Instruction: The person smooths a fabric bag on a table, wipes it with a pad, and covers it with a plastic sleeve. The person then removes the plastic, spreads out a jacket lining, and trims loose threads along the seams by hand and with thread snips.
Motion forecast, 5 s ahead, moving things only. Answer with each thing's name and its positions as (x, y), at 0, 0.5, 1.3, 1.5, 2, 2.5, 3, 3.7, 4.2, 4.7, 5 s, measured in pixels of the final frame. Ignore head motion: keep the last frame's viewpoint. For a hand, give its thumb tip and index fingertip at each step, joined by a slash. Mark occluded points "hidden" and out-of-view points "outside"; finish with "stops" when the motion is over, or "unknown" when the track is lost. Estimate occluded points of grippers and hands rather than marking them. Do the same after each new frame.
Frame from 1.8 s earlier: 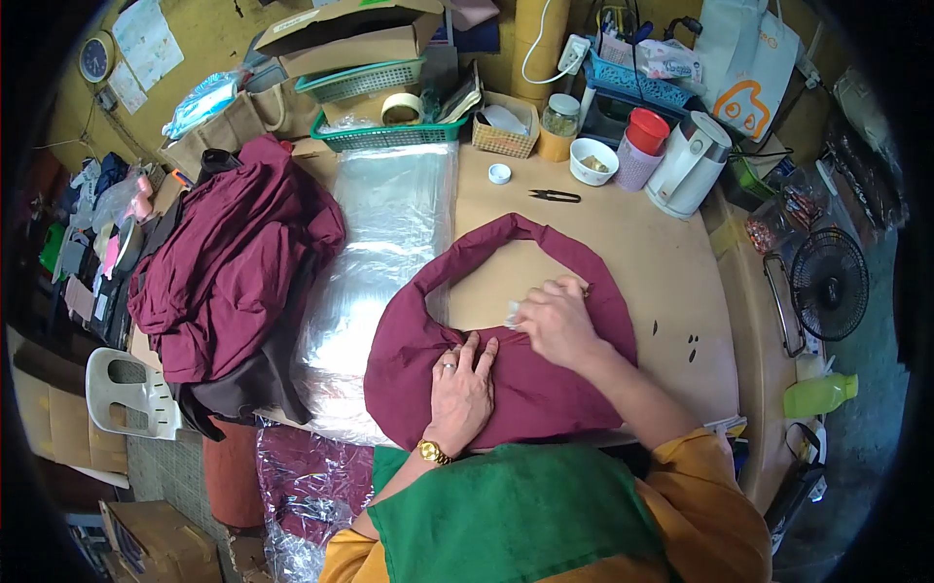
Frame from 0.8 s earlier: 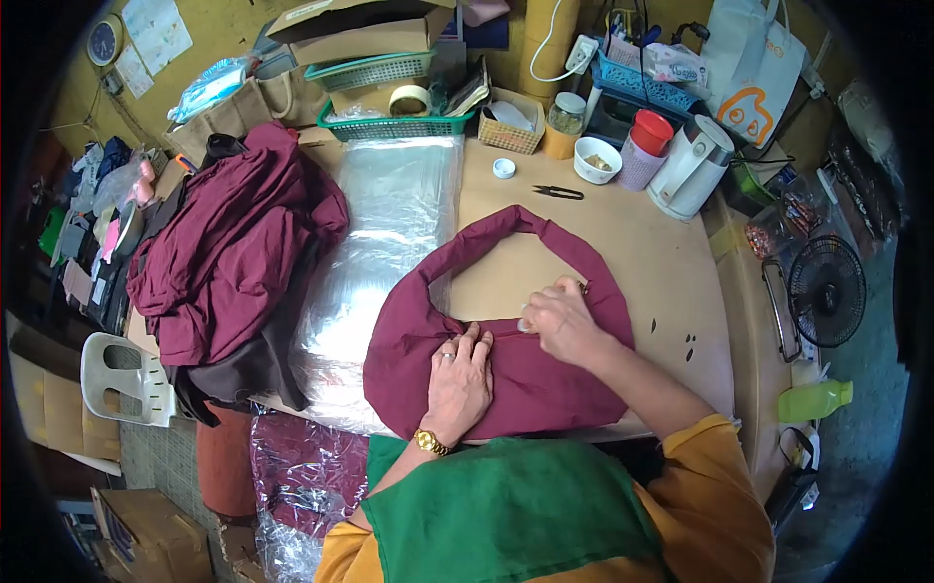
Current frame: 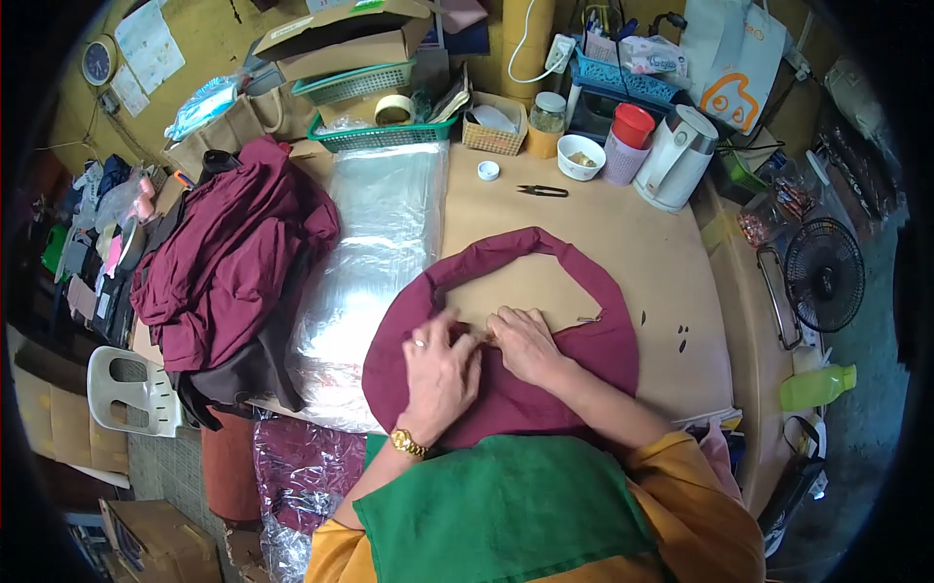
maroon fabric shoulder bag: (504, 391) (498, 393) (498, 387) (494, 381) (495, 384) (500, 388) (501, 390) (504, 394) (497, 395) (501, 390) (487, 368)
small white wiping pad: (489, 337) (489, 336) (438, 318) (432, 288) (430, 296) (446, 317) (463, 335) (439, 329) (419, 316) (447, 331) (537, 286)
left hand: (476, 357)/(479, 336) (436, 314)/(433, 287) (440, 344)/(419, 296) (438, 345)/(422, 294) (448, 337)/(419, 297) (448, 336)/(417, 295) (444, 344)/(423, 296) (433, 352)/(421, 299) (432, 350)/(412, 297) (424, 350)/(410, 293) (413, 311)/(424, 289)
right hand: (497, 336)/(494, 333) (500, 341)/(495, 338) (444, 317)/(448, 319) (435, 285)/(437, 283) (438, 300)/(444, 299) (449, 318)/(455, 321) (466, 330)/(474, 332) (447, 332)/(450, 329) (422, 315)/(425, 313) (451, 327)/(455, 324) (540, 282)/(541, 284)

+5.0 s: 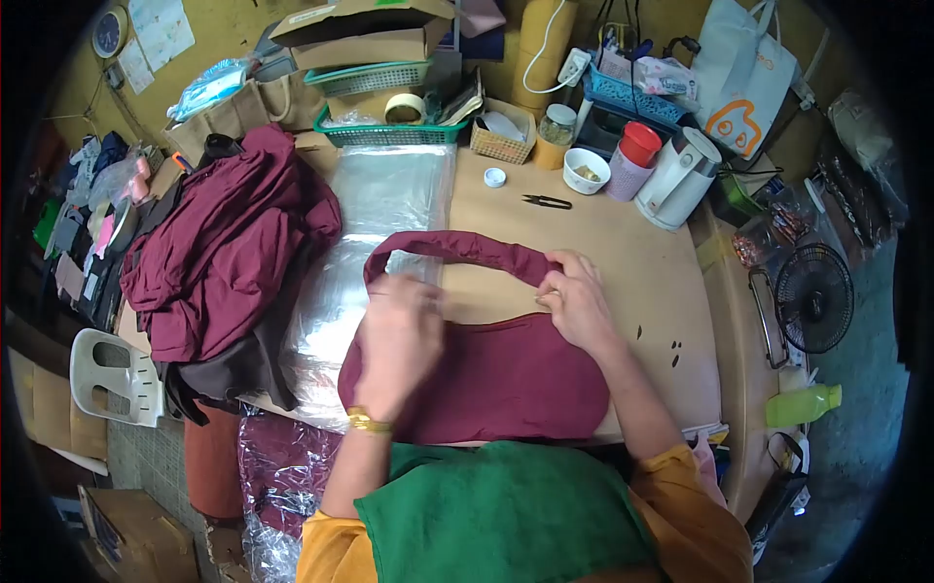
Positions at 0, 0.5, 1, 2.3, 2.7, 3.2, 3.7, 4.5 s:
maroon fabric shoulder bag: (489, 375) (442, 380) (441, 377) (475, 390) (477, 393) (485, 398) (484, 395) (459, 350)
small white wiping pad: (543, 296) hidden hidden (528, 274) (538, 285) (521, 295) (527, 251) (534, 184)
left hand: (421, 314)/(433, 293) (509, 343)/(523, 307) (505, 351)/(511, 305) (504, 322)/(498, 311) (538, 319)/(523, 323) (523, 328)/(493, 277) (530, 329)/(499, 282) (407, 259)/(401, 260)
right hand: (546, 292)/(547, 294) (531, 236)/(535, 240) (528, 300)/(530, 303) (534, 271)/(535, 270) (546, 281)/(545, 281) (519, 295)/(523, 293) (522, 300)/(526, 300) (521, 366)/(530, 318)

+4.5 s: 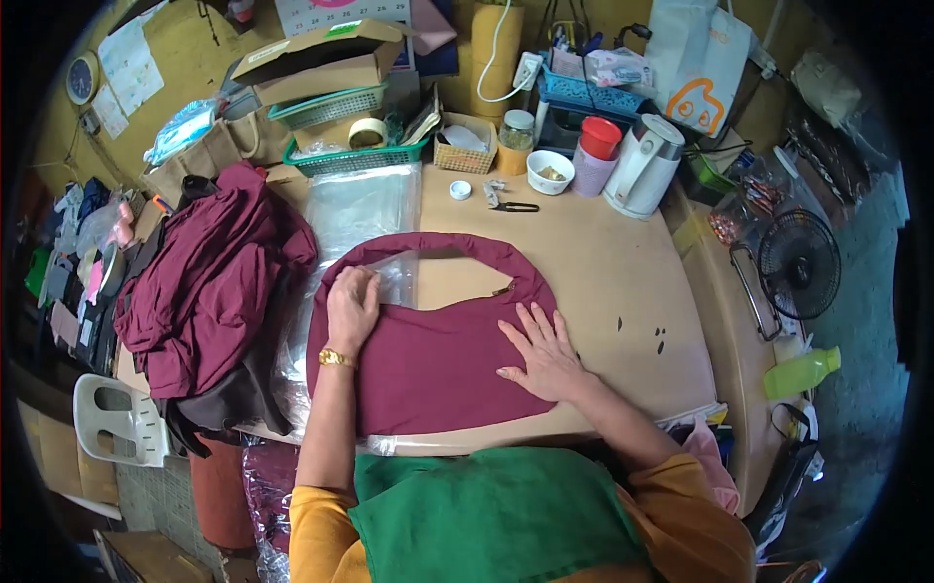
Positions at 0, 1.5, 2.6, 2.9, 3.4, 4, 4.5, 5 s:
maroon fabric shoulder bag: (438, 361) (471, 342) (484, 362) (483, 348) (486, 374) (449, 353) (469, 372) (483, 385)
left hand: (379, 280)/(373, 281) (356, 401)/(357, 388) (432, 421)/(432, 418) (424, 418)/(422, 400) (474, 391)/(450, 340) (314, 286)/(343, 276) (350, 311)/(350, 339) (442, 319)/(470, 361)
right hand: (502, 371)/(505, 322) (574, 371)/(600, 330) (574, 390)/(573, 390) (571, 392)/(572, 377) (522, 368)/(515, 338) (560, 261)/(573, 244) (554, 293)/(559, 279) (556, 302)/(561, 296)

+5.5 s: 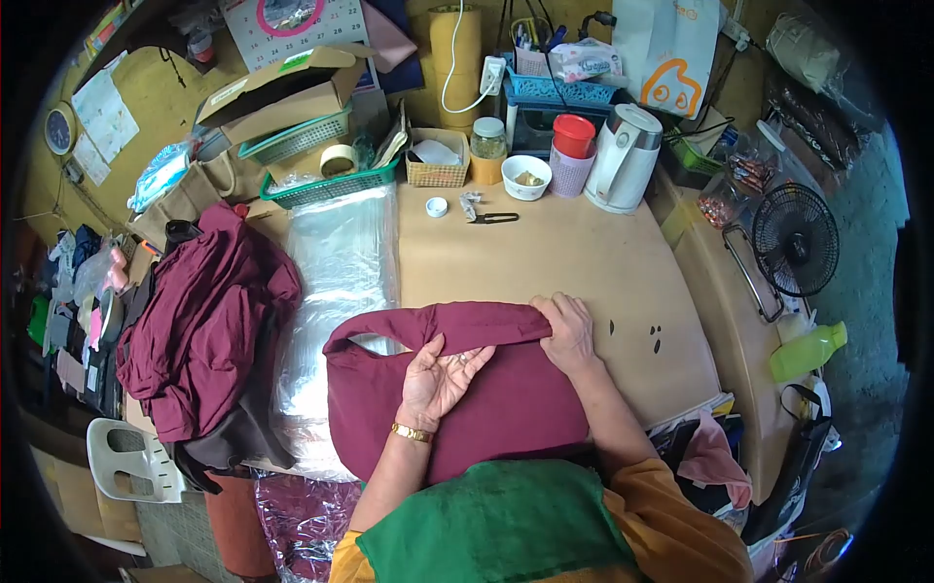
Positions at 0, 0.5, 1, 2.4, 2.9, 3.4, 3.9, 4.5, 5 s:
maroon fabric shoulder bag: (482, 401) (468, 378) (453, 375) (446, 392) stops
clear plastic sleeve: hidden hidden (341, 392) (328, 383) (333, 379) (329, 383) (319, 391) (327, 383) (326, 381)
left hand: (440, 333)/(470, 322) (433, 355)/(420, 317) (322, 419)/(311, 401) (340, 374)/(323, 368) (324, 356)/(321, 352) (318, 361)/(322, 358) (319, 374)/(316, 360) (314, 382)/(305, 376) (300, 370)/(298, 360)
right hand: (545, 327)/(542, 308) (496, 410)/(499, 355) (468, 386)/(464, 351) (448, 382)/(451, 366) (450, 380)/(453, 366) (445, 380)/(447, 372) (342, 433)/(338, 405) (353, 450)/(335, 421) (348, 451)/(331, 419)

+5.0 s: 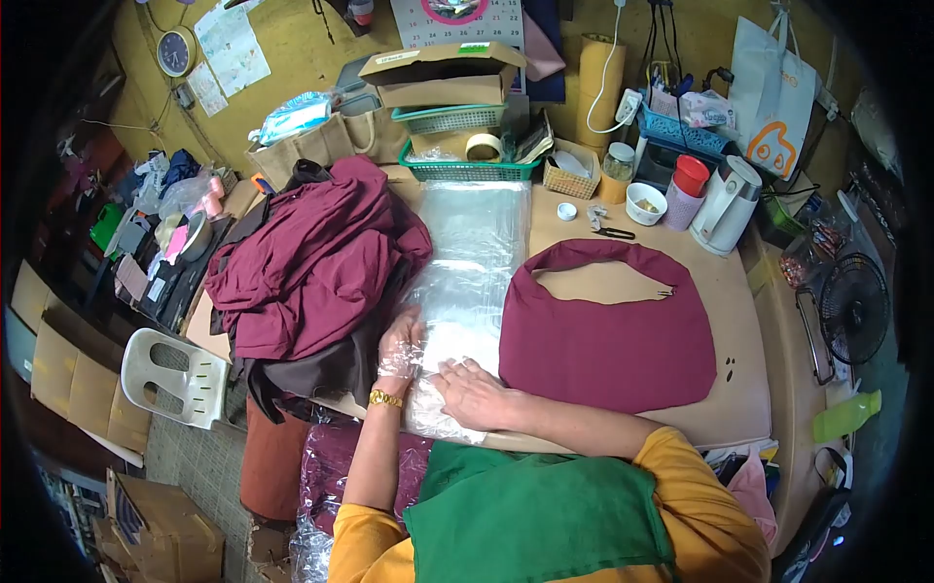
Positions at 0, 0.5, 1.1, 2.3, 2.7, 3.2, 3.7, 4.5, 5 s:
clear plastic sleeve: (442, 338) (443, 343) (437, 334) (437, 350) (438, 351) (430, 358) (407, 377) (363, 454) (455, 456)
left hand: (419, 321)/(418, 313) (425, 338)/(421, 315) (409, 340)/(401, 320) (409, 338)/(407, 331) (402, 341)/(399, 341) (370, 380)/(386, 384) (353, 408)/(363, 437) (501, 422)/(495, 418) (582, 401)/(573, 407)
right hand: (447, 407)/(438, 374) (439, 362)/(424, 314) (427, 347)/(413, 300) (426, 364)/(412, 343) (419, 374)/(407, 343) (403, 381)/(389, 359) (395, 363)/(391, 353) (472, 401)/(468, 398) (618, 355)/(614, 365)

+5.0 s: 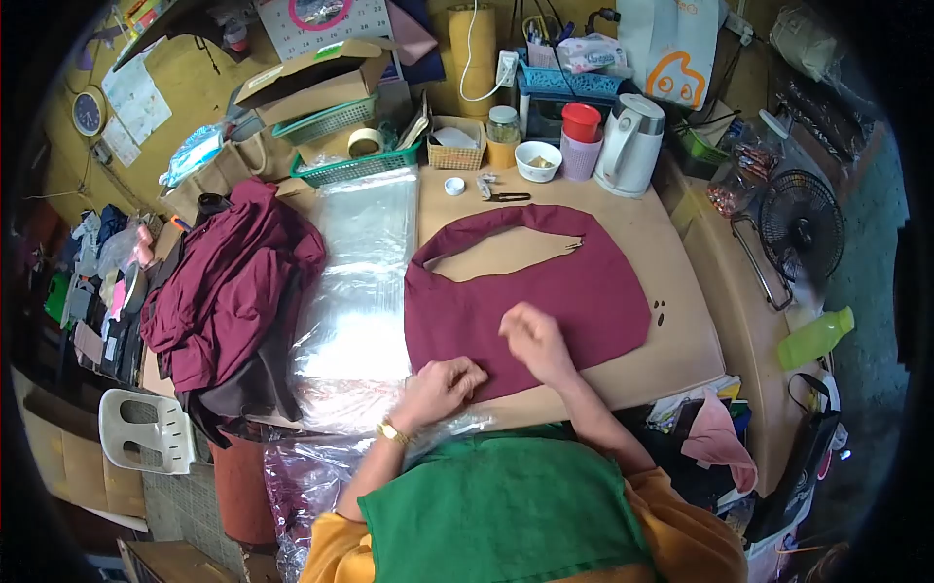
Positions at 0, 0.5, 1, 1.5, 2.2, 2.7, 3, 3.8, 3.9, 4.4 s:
maroon fabric shoulder bag: (522, 309) (522, 309) (521, 307) (446, 312) (420, 308) (456, 280) stops
clear plastic sleeve: (365, 449) (380, 448) (479, 374) (448, 385) (450, 388) (483, 375) (488, 345) (448, 375) (416, 374) (399, 381)
left hand: (481, 376)/(476, 382) (457, 362)/(467, 364) (485, 336)/(472, 318) (366, 302)/(349, 269) (455, 363)/(452, 340) (497, 317)/(496, 314) (438, 379)/(433, 376) (461, 325)/(446, 275) (497, 332)/(479, 287) (496, 322)/(488, 319)
right hand: (503, 322)/(503, 333) (467, 414)/(466, 410) (548, 297)/(548, 294) (520, 311)/(528, 284) (505, 319)/(499, 303) (523, 272)/(525, 270) (612, 203)/(620, 198) (509, 293)/(510, 269) (506, 287)/(506, 257) (499, 280)/(504, 289)

